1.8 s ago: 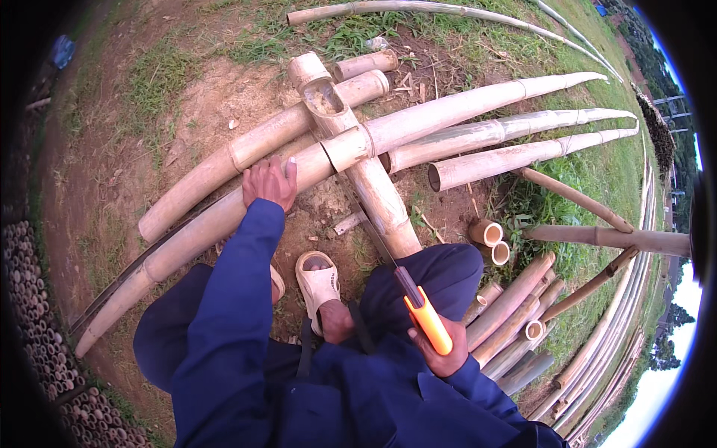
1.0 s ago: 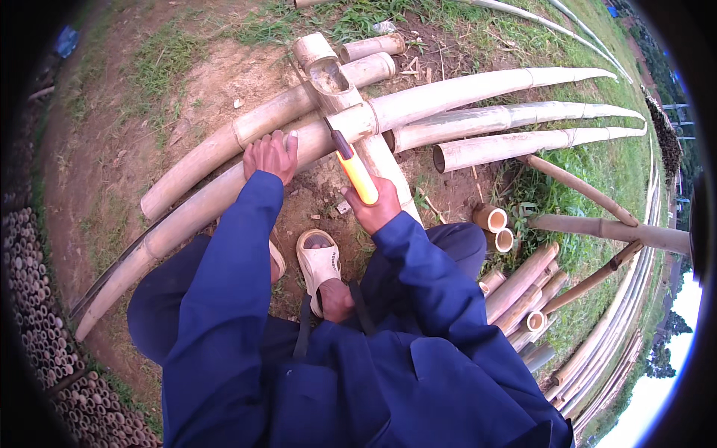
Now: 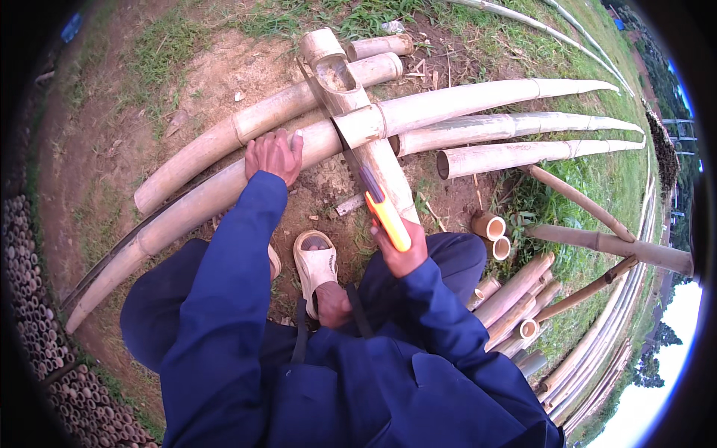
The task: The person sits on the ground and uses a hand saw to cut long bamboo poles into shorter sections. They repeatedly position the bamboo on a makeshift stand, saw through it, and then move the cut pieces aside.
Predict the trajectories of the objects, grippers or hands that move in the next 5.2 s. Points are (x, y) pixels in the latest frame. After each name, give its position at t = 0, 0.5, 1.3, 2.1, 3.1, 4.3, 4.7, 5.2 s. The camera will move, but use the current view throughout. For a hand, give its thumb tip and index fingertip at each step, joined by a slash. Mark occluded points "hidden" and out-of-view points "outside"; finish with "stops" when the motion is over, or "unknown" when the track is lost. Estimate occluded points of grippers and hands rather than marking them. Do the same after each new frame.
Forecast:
hand saw with orange handle: (365, 177) (353, 167) (371, 178) (438, 255) (520, 282) (493, 258) (493, 262) (499, 246)
long thick bamboo pole: (465, 100) (459, 114) (469, 102) (475, 99) (475, 99) (521, 97) (447, 90) (362, 143)
shorter thick bamboo section: (196, 208) (204, 220) (195, 211) (189, 220) (156, 250) stops
left hand: (296, 134)/(282, 142) (317, 176)/(291, 152) (300, 172)/(285, 142) (297, 182)/(284, 146) (282, 154)/(277, 143) (427, 142)/(414, 109) (251, 191)/(247, 141) (146, 295)/(143, 268)
right hand: (372, 229)/(377, 228) (361, 227)/(363, 217) (375, 233)/(380, 231) (443, 314)/(444, 294) (484, 325)/(491, 319) (430, 305)/(433, 294) (437, 310)/(444, 300) (468, 296)/(476, 283)

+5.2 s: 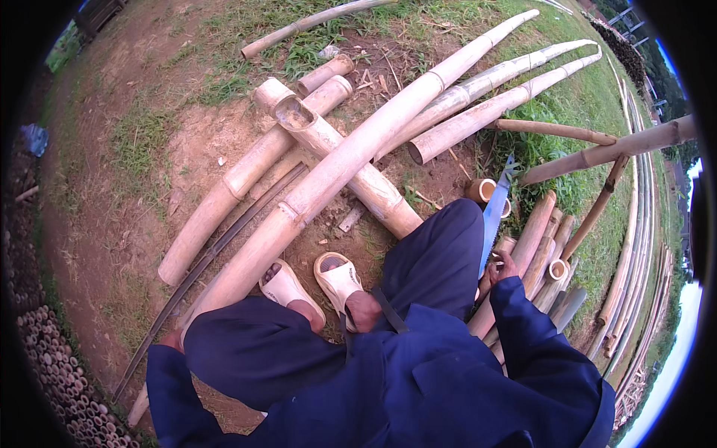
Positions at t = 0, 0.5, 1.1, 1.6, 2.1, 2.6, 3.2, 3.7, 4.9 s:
long thick bamboo pole: (347, 162) (361, 149) (394, 120) (331, 137) (280, 185) (215, 253) (239, 293) (209, 317) (182, 404)
thin split bamboo strip: (207, 258) (207, 258) (207, 258) (207, 258) (207, 258) (207, 258) (210, 281) (194, 282) (216, 295)
left hand: (194, 354)/(185, 332) (210, 203)/(201, 177) (392, 146)/(368, 120) (332, 171)/(313, 144) (175, 337)/(159, 305) (188, 350)/(166, 328) (214, 361)/(190, 333) (223, 354)/(190, 331) (181, 343)/(186, 339)
right hand: (492, 264)/(495, 250) (444, 227)/(452, 206) (450, 223)/(456, 208) (454, 226)/(459, 210) (456, 223)/(459, 207) (291, 158)/(288, 144) (286, 190)/(285, 188) (276, 188)/(269, 185) (382, 154)/(377, 138)

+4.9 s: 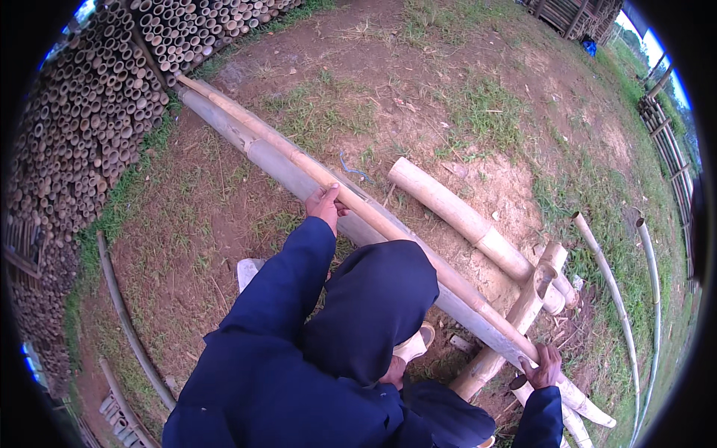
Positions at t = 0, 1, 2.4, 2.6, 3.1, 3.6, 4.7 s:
long thick bamboo pole: (353, 230) (353, 230) (395, 248) (406, 240) (421, 221) (430, 235) (469, 275)
thin split bamboo strip: (358, 206) (369, 212) (381, 238) (385, 223) (395, 186) (402, 194) (459, 237)
left hand: (335, 182)/(336, 186) (372, 217)/(374, 218) (371, 226)/(366, 230) (362, 199)/(356, 203) (353, 145)/(316, 142) (417, 198)/(409, 178) (459, 220)/(462, 195)
right hand: (527, 357)/(538, 350) (540, 366)/(554, 356) (519, 372)/(534, 353) (519, 357)/(534, 338) (503, 315)/(517, 296) (501, 309)/(516, 289) (505, 294)/(513, 284)

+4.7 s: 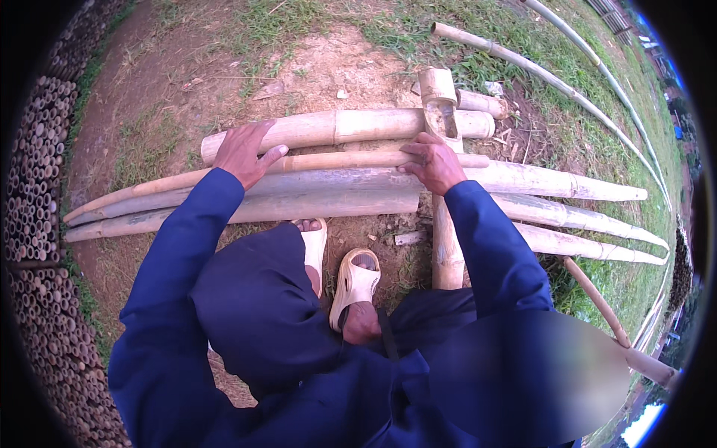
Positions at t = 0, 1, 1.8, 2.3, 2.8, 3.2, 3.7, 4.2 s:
hand saw with orange handle: hidden (501, 327) (487, 323) (536, 353) (509, 219) (497, 195) (495, 169) (494, 198)
long thick bamboo pole: (347, 183) (485, 168) (469, 167) (439, 169) (425, 181) (422, 184) (426, 182) (419, 185)
thin split bamboo strip: (297, 162) (306, 160) (390, 148) (298, 158) (310, 169) (254, 173) (256, 173) (296, 174)
left hand: (280, 149)/(269, 122) (384, 185)/(388, 139) (388, 182)/(389, 138) (382, 181)/(384, 138) (390, 193)/(388, 152) (394, 193)/(390, 158) (399, 195)/(393, 161) (389, 195)/(386, 157)
right hand: (403, 169)/(405, 151) (493, 325)/(494, 326) (431, 342)/(437, 336) (482, 406)/(496, 399) (503, 273)/(506, 269) (494, 262)/(497, 247) (497, 232)/(494, 227) (492, 261)/(490, 255)

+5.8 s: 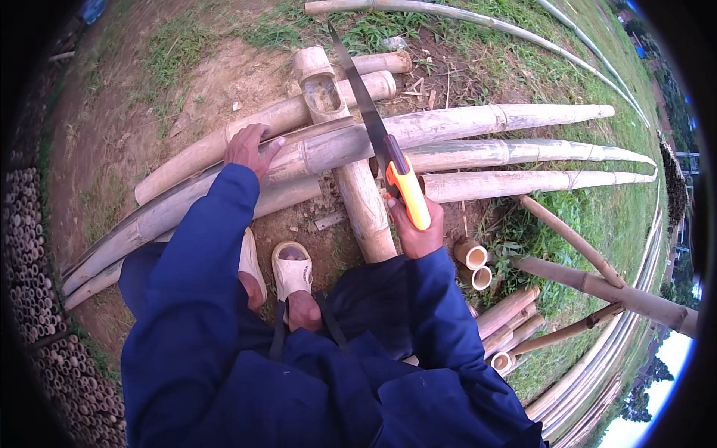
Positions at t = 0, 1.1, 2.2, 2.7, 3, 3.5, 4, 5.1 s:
hand saw with orange handle: (381, 143) (383, 164) (387, 151) (400, 195) (396, 196) (384, 163) (384, 152) (382, 142)
long thick bamboo pole: (314, 155) (317, 148) (321, 147) (322, 149) (321, 146) stops
thin split bamboo strip: (202, 176) (212, 164) stops
left hand: (286, 151)/(270, 132) (289, 178)/(282, 142) (293, 177)/(284, 140) (294, 178)/(283, 144) (287, 175)/(278, 142) (286, 176)/(278, 139) (288, 174)/(279, 139) (292, 174)/(279, 140)
right hand: (391, 199)/(392, 196) (393, 241)/(397, 236) (396, 217)/(397, 210) (406, 260)/(408, 250) (403, 268)/(407, 257) (395, 240)/(397, 233) (395, 230)/(399, 231) (385, 212)/(394, 201)

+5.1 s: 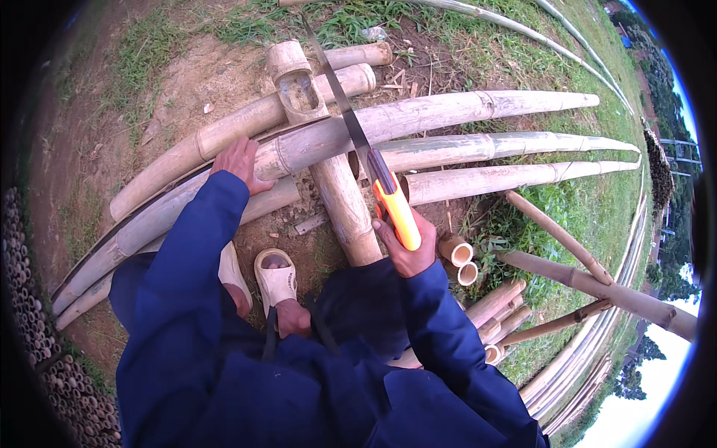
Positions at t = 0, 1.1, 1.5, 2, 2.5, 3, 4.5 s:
hand saw with orange handle: (364, 151) (397, 244) (378, 194) (371, 170) (364, 152) (369, 157) (360, 138)
right hand: (369, 226)/(378, 213) (410, 320)/(411, 305) (393, 269)/(395, 259) (385, 249)/(387, 242) (381, 231)/(384, 229) (382, 237)/(385, 235) (377, 214)/(379, 213)

